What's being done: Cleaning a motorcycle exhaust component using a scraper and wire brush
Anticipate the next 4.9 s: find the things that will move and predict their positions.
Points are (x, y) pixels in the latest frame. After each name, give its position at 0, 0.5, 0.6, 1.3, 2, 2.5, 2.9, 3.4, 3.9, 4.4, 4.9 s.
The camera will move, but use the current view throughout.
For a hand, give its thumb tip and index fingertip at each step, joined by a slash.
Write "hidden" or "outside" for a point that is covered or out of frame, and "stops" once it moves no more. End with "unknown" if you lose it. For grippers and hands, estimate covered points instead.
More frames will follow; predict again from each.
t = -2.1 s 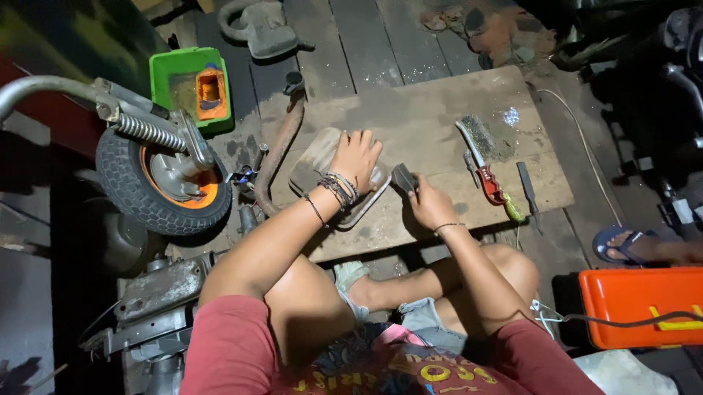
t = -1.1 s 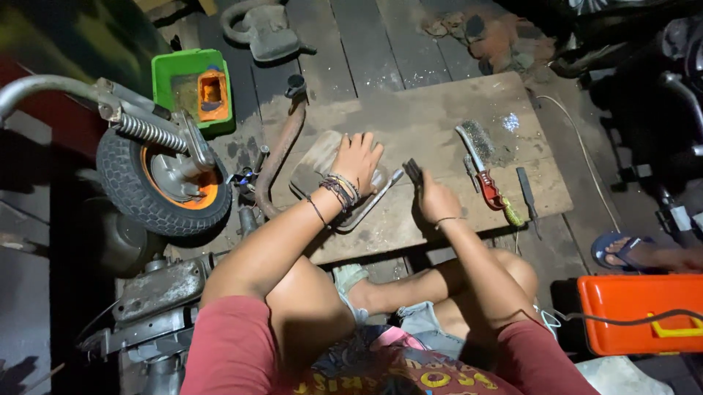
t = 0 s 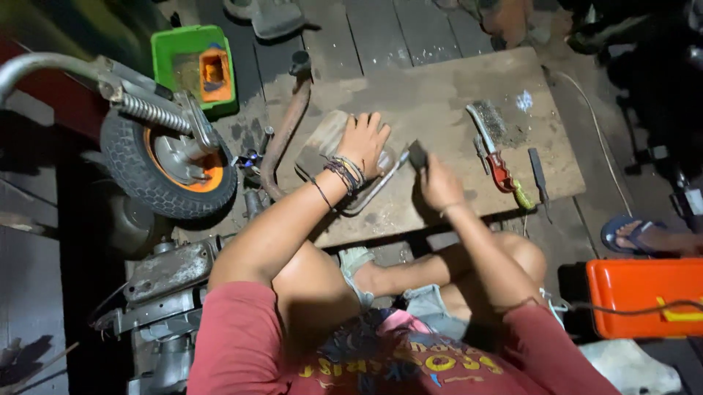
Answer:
small dark wire brush: (417, 156) (405, 168) (423, 158) (422, 156) (418, 158) (409, 162) (406, 167) (422, 160) (411, 166) (418, 162) (408, 166)
right hand: (421, 172)/(425, 164) (412, 182)/(416, 171) (426, 178)/(430, 167) (424, 172)/(429, 164) (419, 179)/(425, 168) (415, 179)/(418, 167) (411, 185)/(414, 176) (422, 178)/(425, 170) (417, 184)/(421, 176) (418, 180)/(425, 172) (408, 182)/(414, 173)

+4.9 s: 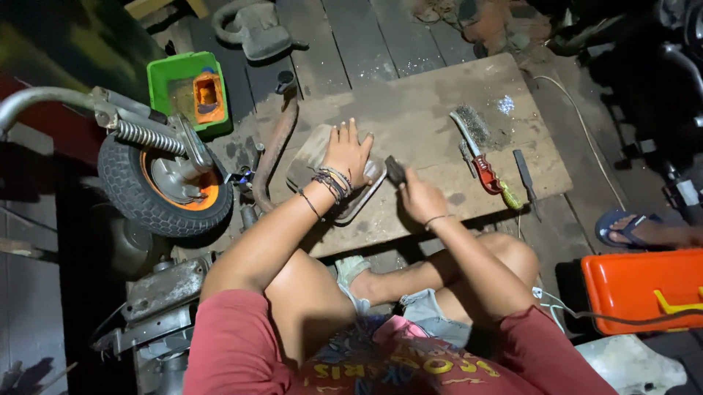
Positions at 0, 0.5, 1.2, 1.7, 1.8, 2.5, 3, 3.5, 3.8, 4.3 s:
small dark wire brush: (395, 171) (404, 168) (404, 170) (395, 172) (396, 175) (395, 161) (403, 155) (394, 177) (392, 173) (405, 164)
right hand: (396, 187)/(402, 178) (407, 185)/(411, 172) (408, 185)/(413, 174) (401, 189)/(405, 180) (402, 191)/(406, 182) (402, 177)/(406, 164) (404, 172)/(411, 163) (396, 194)/(403, 184) (396, 190)/(401, 180) (409, 181)/(415, 170)

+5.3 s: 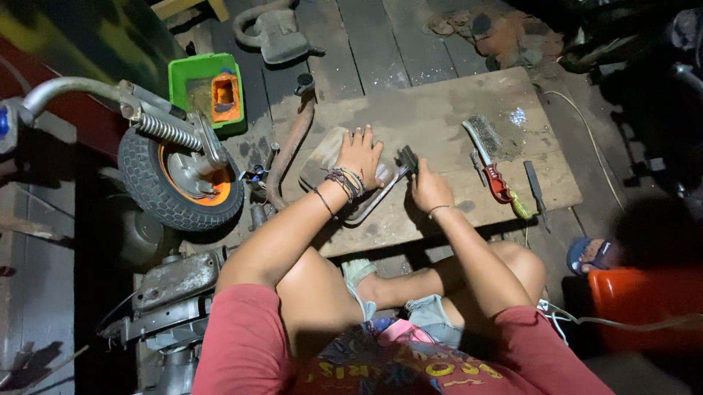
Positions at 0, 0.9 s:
right hand: (413, 176)/(420, 168) (411, 192)/(416, 181)

